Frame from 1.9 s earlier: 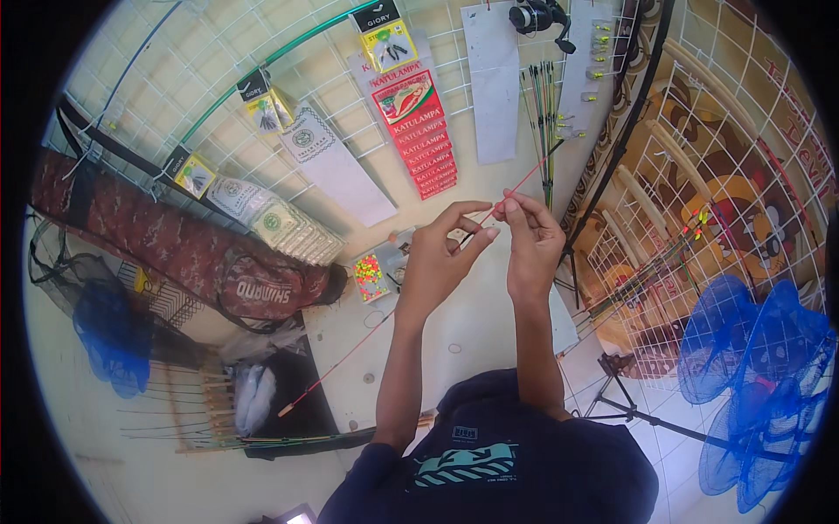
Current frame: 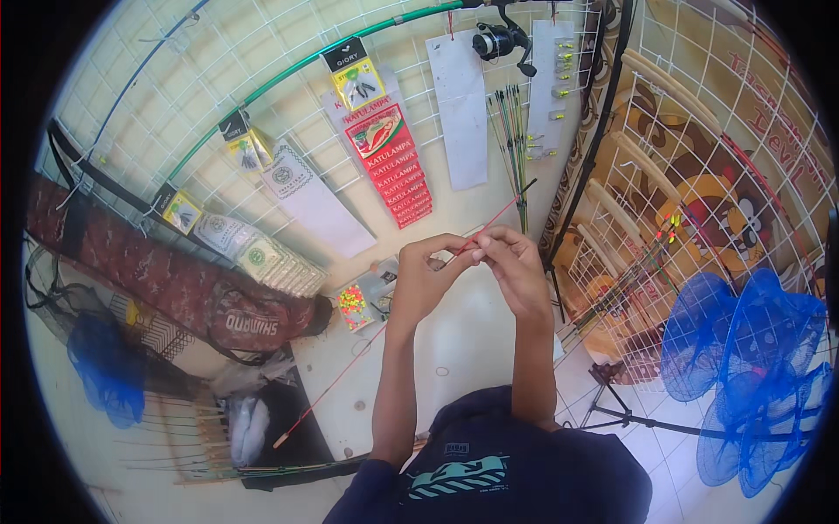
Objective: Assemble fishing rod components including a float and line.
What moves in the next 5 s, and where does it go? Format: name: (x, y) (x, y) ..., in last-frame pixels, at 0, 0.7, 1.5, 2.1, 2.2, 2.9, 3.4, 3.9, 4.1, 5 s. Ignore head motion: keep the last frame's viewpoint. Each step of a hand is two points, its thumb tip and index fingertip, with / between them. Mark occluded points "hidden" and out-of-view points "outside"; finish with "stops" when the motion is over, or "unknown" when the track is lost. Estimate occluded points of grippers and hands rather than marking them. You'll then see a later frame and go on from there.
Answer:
thin red fishing rod: (383, 327) (390, 341) (386, 331) (387, 330) (387, 331) (388, 327) (389, 328) (401, 337) (402, 356) (404, 361)
left hand: (478, 254)/(475, 247) (471, 247)/(465, 247) (456, 238)/(456, 244) (456, 236)/(455, 243) (456, 236)/(455, 242) (461, 240)/(460, 248) (467, 240)/(462, 246) (487, 268)/(483, 257) (458, 320)/(449, 295) (356, 387)/(356, 383)
right hand: (484, 239)/(473, 241) (516, 202)/(511, 195) (520, 189)/(514, 183) (519, 184)/(515, 178) (520, 184)/(517, 177) (528, 178)/(522, 165) (539, 178)/(538, 173) (533, 208)/(530, 205) (541, 211)/(539, 209) (542, 250)/(545, 251)

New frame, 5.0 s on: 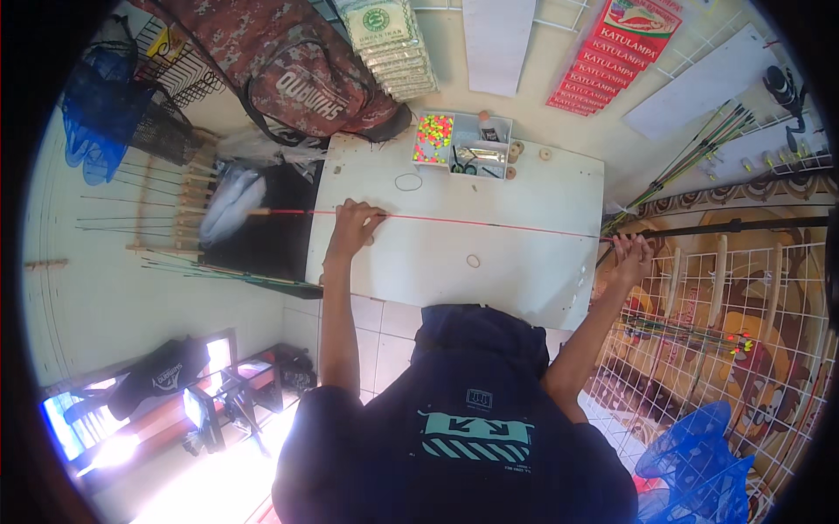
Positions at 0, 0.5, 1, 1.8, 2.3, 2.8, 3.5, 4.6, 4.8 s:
small neon yellow float: hidden hidden hidden hidden hidden hidden (459, 231) (561, 252) (569, 251)
left hand: (380, 221)/(382, 216) (384, 223)/(386, 217) (390, 222)/(389, 207) (427, 151)/(429, 144) (444, 152)/(444, 142) (431, 146)/(435, 137) (459, 236)/(459, 231) (555, 249)/(559, 245) (562, 248)/(566, 244)
right hand: (639, 237)/(638, 239) (619, 229)/(617, 229) (622, 227)/(621, 228) (577, 236)/(581, 231) (543, 232)/(544, 229) (520, 236)/(521, 237) (525, 261)/(527, 259) (564, 261)/(567, 259) (575, 260)/(576, 258)

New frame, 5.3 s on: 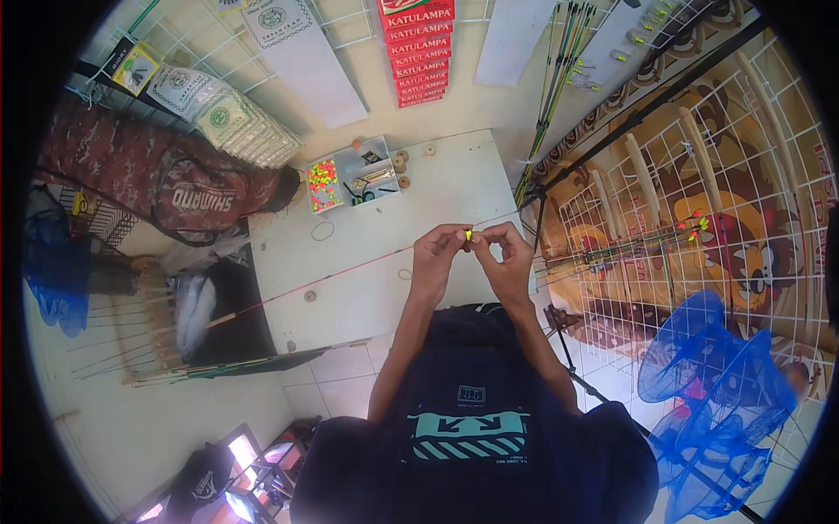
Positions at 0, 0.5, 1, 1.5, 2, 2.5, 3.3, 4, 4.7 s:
left hand: (462, 233)/(469, 229) (462, 232)/(467, 224) (466, 230)/(471, 221) (466, 229)/(475, 223) (464, 227)/(472, 220) (460, 235)/(462, 226) (458, 224)/(456, 218) (361, 189)/(373, 188) (474, 219)/(473, 221)

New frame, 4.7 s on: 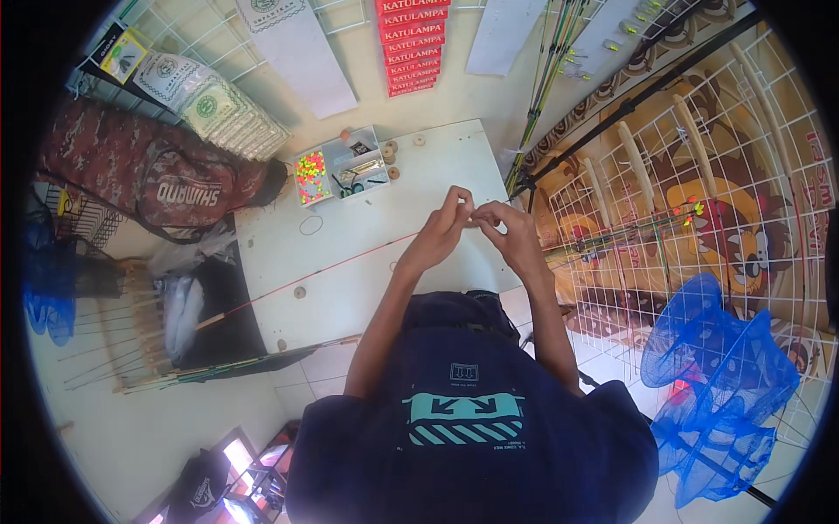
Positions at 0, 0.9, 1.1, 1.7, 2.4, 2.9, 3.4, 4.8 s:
left hand: (469, 206)/(467, 209) (458, 199)/(460, 211) (454, 197)/(456, 207) (463, 210)/(464, 216) (470, 211)/(472, 215) (465, 207)/(459, 193) (418, 169)/(401, 156) (395, 185)/(382, 175)
right hand: (480, 223)/(480, 212) (482, 222)/(481, 220) (480, 225)/(476, 221) (468, 241)/(466, 238) (475, 222)/(481, 220) (473, 220)/(479, 216) (477, 220)/(478, 217) (505, 216)/(505, 211)

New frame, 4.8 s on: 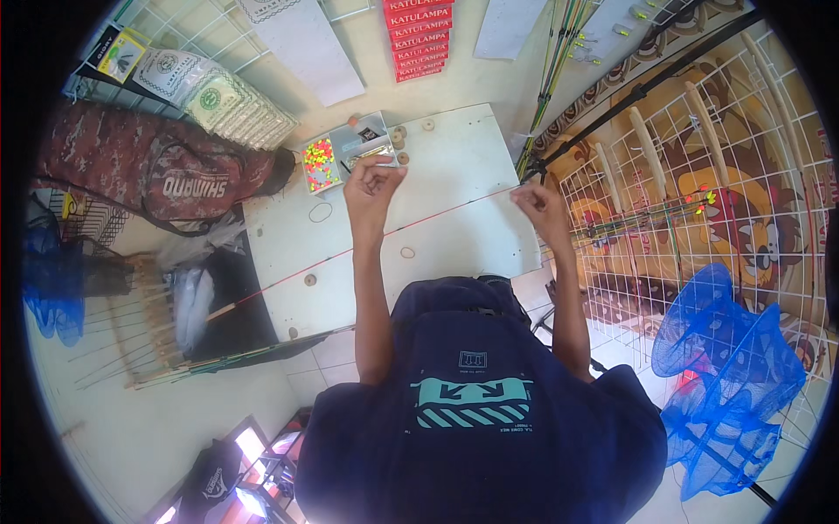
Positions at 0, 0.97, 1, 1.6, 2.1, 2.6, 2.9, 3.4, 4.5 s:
left hand: (403, 171)/(390, 161) (390, 237)/(379, 221) (393, 238)/(382, 222) (411, 220)/(410, 218) (329, 228)/(329, 226) (322, 248)/(316, 244) (307, 254)/(308, 257) (301, 259)/(302, 263) (444, 216)/(444, 201)
right hand: (515, 201)/(515, 196) (523, 197)/(515, 196) (523, 196)/(515, 195) (530, 194)/(522, 192) (551, 187)/(545, 185) (540, 192)/(537, 189) (516, 203)/(513, 196) (476, 209)/(473, 203) (468, 218)/(465, 213)

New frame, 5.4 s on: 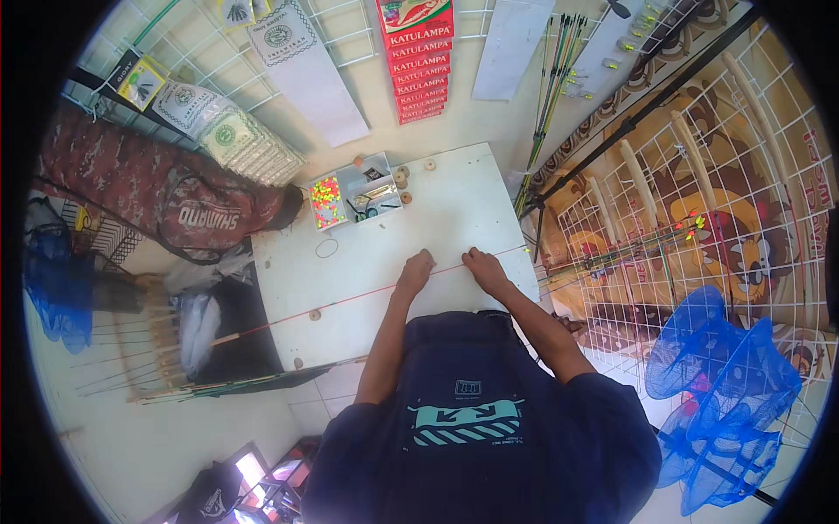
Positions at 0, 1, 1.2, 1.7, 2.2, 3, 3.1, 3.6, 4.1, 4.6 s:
thin red fishing rod: (378, 290) (374, 277) (373, 271) (365, 268) (361, 272) (358, 279) stops
small neon yellow float: (528, 248) (525, 218) (533, 208) (538, 187) (543, 166) (567, 172) (567, 167) (577, 181) stops
left hand: (432, 262)/(429, 262) (435, 204)/(447, 207) (431, 204)/(448, 217) (437, 231)/(433, 228) (425, 234)/(420, 231) (428, 249)/(419, 244) (427, 250)/(419, 244) (429, 256)/(447, 232) stops
right hand: (471, 266)/(468, 261) (456, 251)/(446, 240) (452, 245)/(442, 234) (456, 234)/(449, 227) (453, 238)/(448, 228) (472, 231)/(470, 223) (475, 231)/(472, 223) stops

